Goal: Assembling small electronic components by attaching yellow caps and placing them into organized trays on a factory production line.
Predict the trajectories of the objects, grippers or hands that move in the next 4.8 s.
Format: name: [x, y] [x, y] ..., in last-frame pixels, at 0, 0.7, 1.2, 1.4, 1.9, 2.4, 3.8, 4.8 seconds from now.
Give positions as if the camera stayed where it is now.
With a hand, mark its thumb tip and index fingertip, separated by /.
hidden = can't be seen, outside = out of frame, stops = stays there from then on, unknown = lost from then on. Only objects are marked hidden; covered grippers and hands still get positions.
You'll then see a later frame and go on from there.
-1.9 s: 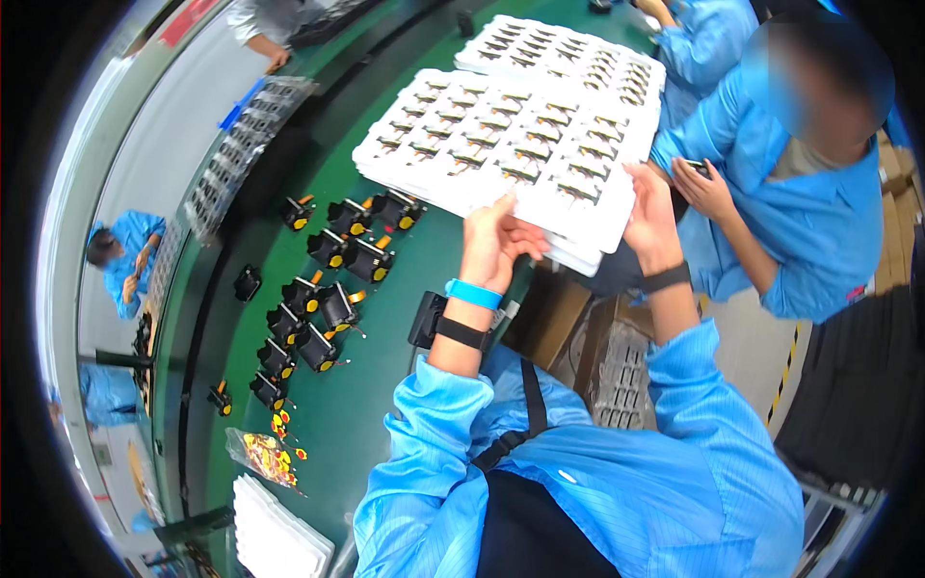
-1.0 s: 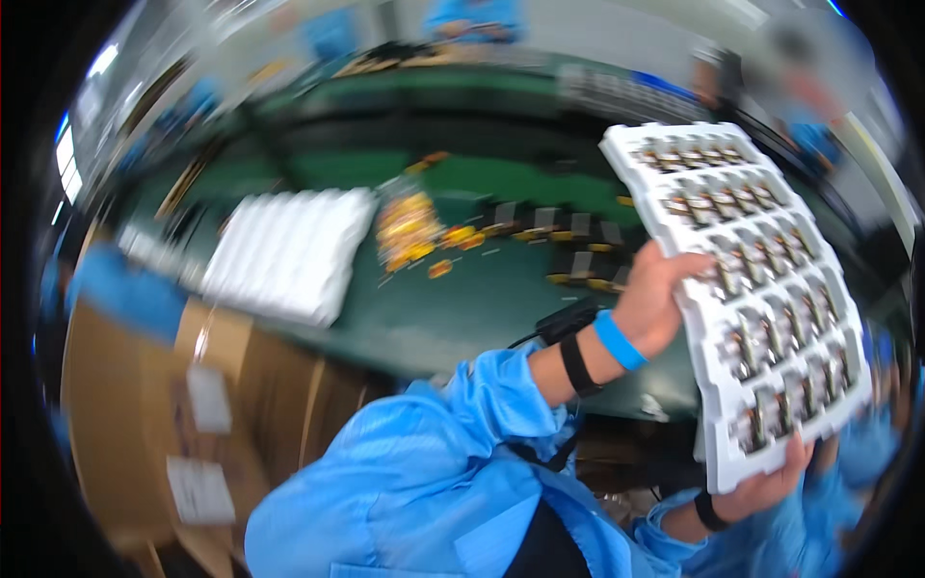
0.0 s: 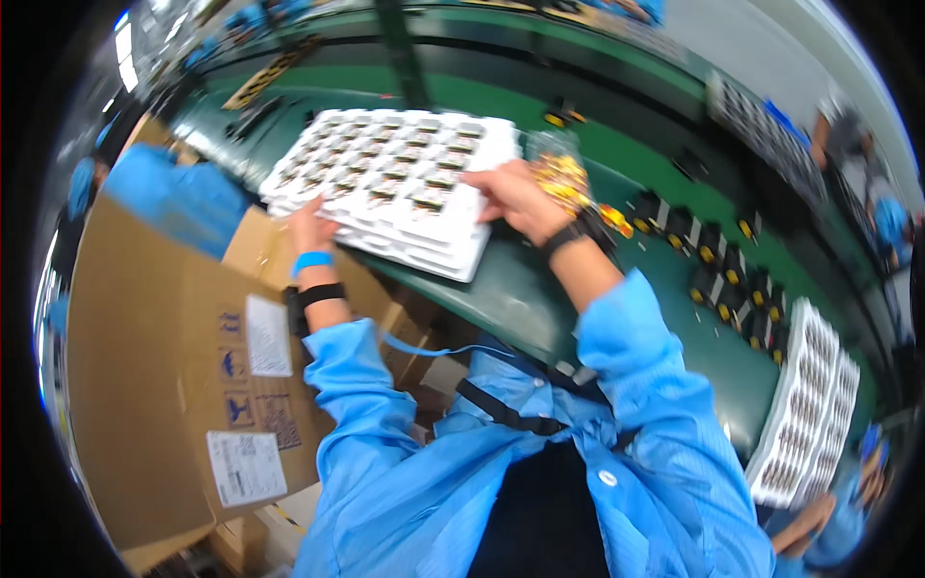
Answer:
yellow cap with wire: hidden hidden hidden hidden hidden hidden [695, 374] [711, 400]
black plastic housing: [689, 165] [689, 165] [689, 165] [689, 165] [689, 165] [689, 165] [689, 165] [618, 128]
left hand: [320, 202]/[317, 203] [373, 221]/[355, 204] [381, 226]/[363, 207] [384, 225]/[367, 206] [393, 226]/[372, 211] [591, 264]/[582, 259] [643, 366]/[649, 362] [623, 109]/[617, 98]
right hand: [464, 179]/[468, 181] [526, 192]/[529, 197] [565, 140]/[564, 145] [575, 124]/[576, 130] [583, 157]/[599, 151] [670, 361]/[671, 358] [705, 379]/[692, 381] [717, 405]/[706, 403]

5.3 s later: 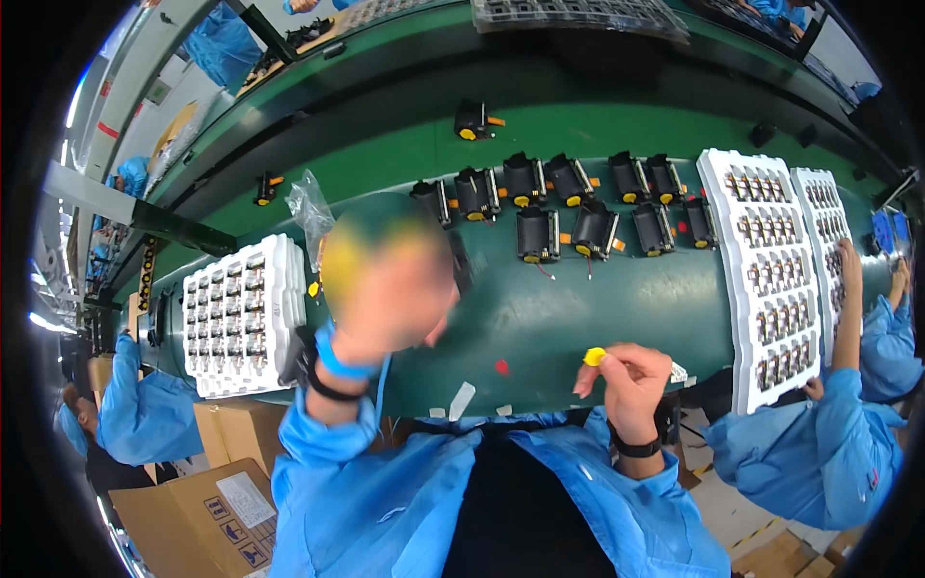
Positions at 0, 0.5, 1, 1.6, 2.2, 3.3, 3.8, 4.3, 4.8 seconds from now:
yellow cap with wire: [594, 355] [506, 378] [505, 374] hidden hidden hidden hidden hidden hidden
black plastic housing: [457, 263] [486, 362] [480, 356] [529, 348] [563, 319] [563, 319] [554, 351] [546, 370] [532, 366]
roller module with ribbon cable: hidden hidden hidden hidden [272, 341] [595, 385] [596, 352] [572, 365] [557, 361]
left hand: [450, 290]/[452, 278] [495, 394]/[495, 370] [491, 397]/[485, 373] [505, 404]/[504, 383] [268, 357]/[268, 332] [528, 390]/[537, 336] [533, 380]/[556, 315] [525, 399]/[542, 330] [535, 408]/[529, 332]
right hand: [602, 357]/[591, 360] [508, 377]/[511, 379] [502, 383]/[504, 368] [531, 395]/[533, 330] [612, 343]/[606, 291] [585, 431]/[608, 354] [592, 390]/[607, 325] [578, 399]/[575, 356] [569, 405]/[558, 376]

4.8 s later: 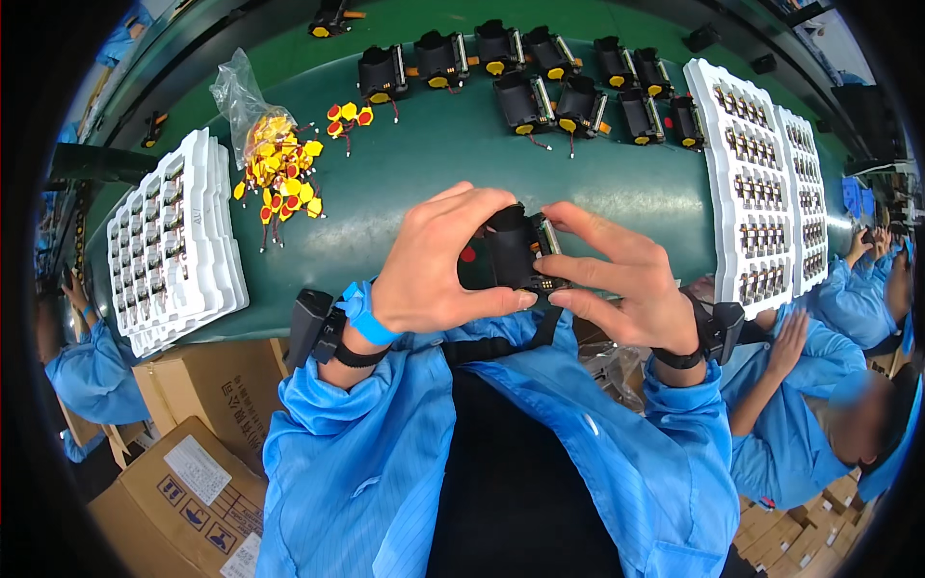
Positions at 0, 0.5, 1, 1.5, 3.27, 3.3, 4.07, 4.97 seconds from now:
yellow cap with wire: hidden hidden hidden hidden [427, 11] [408, 9] stops
black plastic housing: [517, 250] [519, 259] [499, 268] [464, 290] outside outside stops
roller module with ribbon cable: [546, 246] [547, 250] [538, 255] [510, 272] outside outside stops
roller module with ribbon cable: hidden hidden hidden hidden hidden hidden [182, 254] [390, 249]
left hand: [524, 302]/[513, 207] [509, 299]/[510, 206] [506, 263]/[508, 217] [485, 274]/[473, 234] [221, 266]/[186, 260] [225, 267]/[189, 262] [175, 267]/[173, 243] [358, 241]/[374, 220]
right hand: [562, 300]/[550, 262] [566, 269]/[580, 213] [539, 270]/[531, 246] [522, 286]/[518, 257] outside outside [545, 238]/[546, 237] [505, 251]/[505, 250]

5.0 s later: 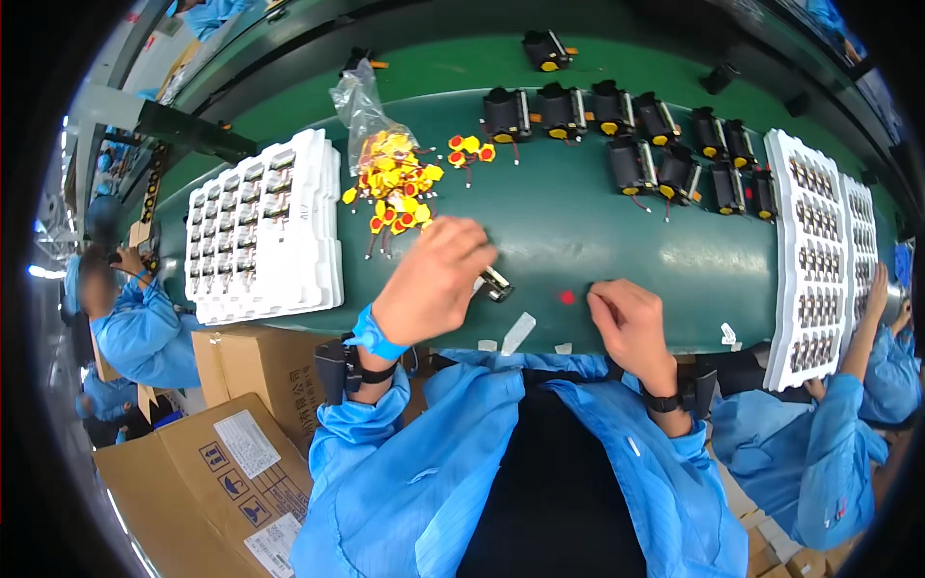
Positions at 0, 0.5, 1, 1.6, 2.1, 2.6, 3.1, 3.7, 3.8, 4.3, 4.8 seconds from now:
yellow cap with wire: hidden hidden hidden [599, 316] [604, 329] [718, 306] [694, 307] [673, 291] [675, 292] [640, 306] [608, 296]
red round adhesive backing: hidden hidden hidden hidden hidden hidden [556, 105] [547, 85] [545, 82] [540, 70] [540, 70]
black plastic housing: [720, 77] [720, 77] [720, 77] [720, 77] [720, 77] [720, 77] [720, 77] [686, 150] [678, 165] [623, 257] [608, 262]
left hand: [466, 269]/[485, 253] [453, 178]/[445, 167] [449, 157]/[440, 145] [583, 326]/[594, 305] [597, 343]/[600, 333] [582, 311]/[580, 304] [665, 132]/[659, 115] [655, 79]/[635, 55] [634, 103]/[612, 92] [601, 292]/[600, 262] [601, 314]/[611, 283]
right hand: [595, 298]/[595, 298] [600, 293]/[599, 293] [598, 294]/[598, 293] [609, 308]/[597, 324] [614, 320]/[606, 344] [726, 303]/[713, 317] [700, 308]/[691, 312] [678, 297]/[669, 301] [681, 294]/[669, 301] [651, 313]/[651, 304] [618, 303]/[624, 301]

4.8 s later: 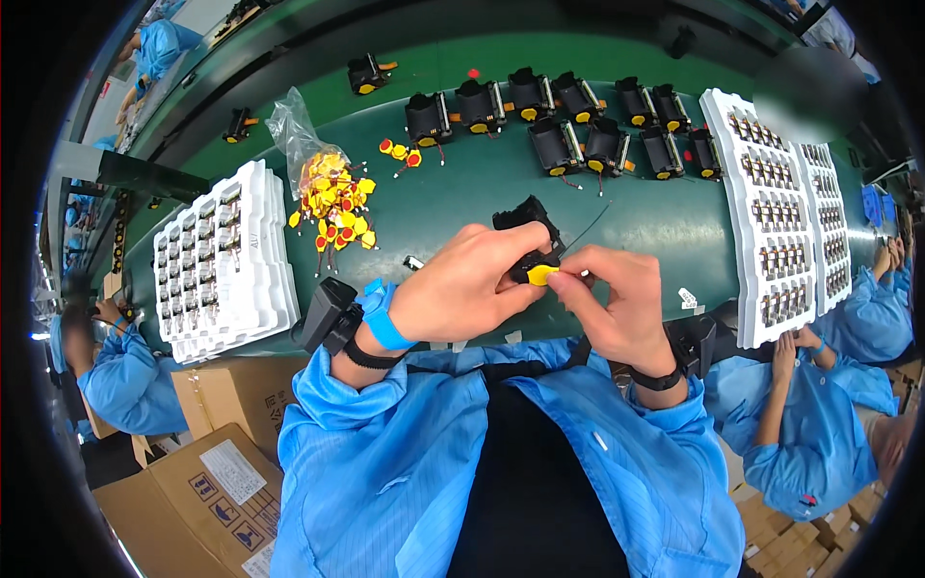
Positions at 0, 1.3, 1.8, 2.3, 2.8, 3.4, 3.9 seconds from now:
black plastic housing: [529, 238] [576, 256] [576, 256] [576, 256] [576, 256] [567, 280] [562, 287]
roller module with ribbon cable: hidden hidden [247, 233] [485, 324] [635, 261] [601, 276] [598, 272]
left hand: [538, 293]/[542, 260] [248, 270]/[243, 263] [242, 245]/[244, 231] [475, 369]/[494, 350] [549, 278]/[559, 214] [541, 316]/[558, 239] [532, 326]/[549, 246]
right hand: [555, 280]/[560, 277] [624, 276]/[625, 245] [600, 236]/[598, 220] [517, 391]/[496, 324] [619, 308]/[646, 237] [601, 318]/[606, 270] [597, 317]/[603, 269]

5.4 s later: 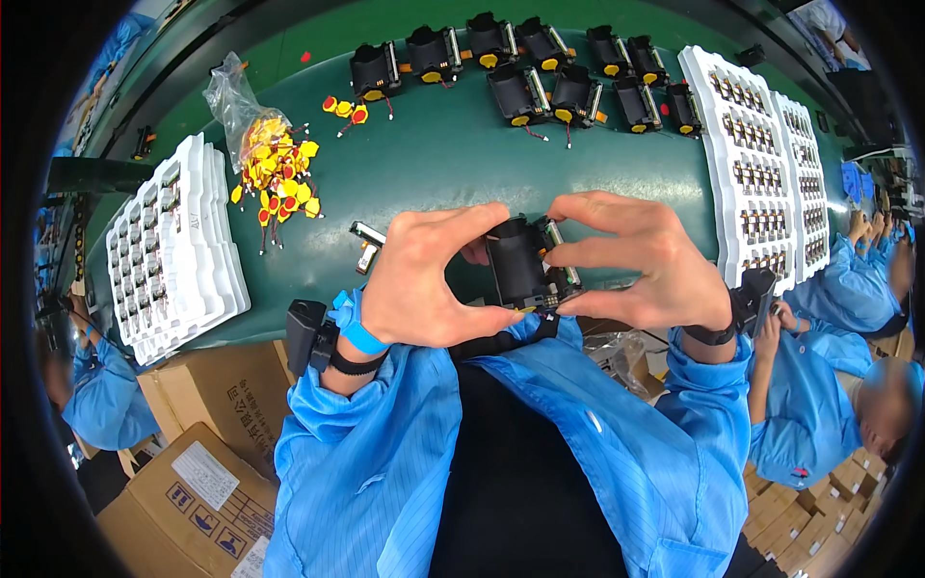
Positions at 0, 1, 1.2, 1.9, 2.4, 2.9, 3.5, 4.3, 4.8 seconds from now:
black plastic housing: [520, 264] [513, 264] [517, 269] [521, 285] [527, 292] [530, 282] [523, 272] [502, 292] [516, 117]
roller module with ribbon cable: [561, 256] [549, 250] [550, 259] [555, 284] [560, 290] [567, 275] [555, 270] [536, 278] hidden
left hand: [505, 313]/[509, 213] [504, 318]/[492, 213] [509, 323]/[494, 215] [500, 330]/[494, 228] [499, 334]/[501, 233] [497, 325]/[494, 240] [514, 271]/[522, 222] [503, 282]/[515, 237] [481, 195]/[429, 121]
right hand: [576, 315]/[561, 261] [564, 297]/[551, 254] [571, 301]/[563, 266] [578, 313]/[579, 279] [597, 333]/[582, 295] [603, 280]/[592, 252] [558, 271]/[555, 264] [534, 294]/[538, 283] [550, 94]/[555, 104]

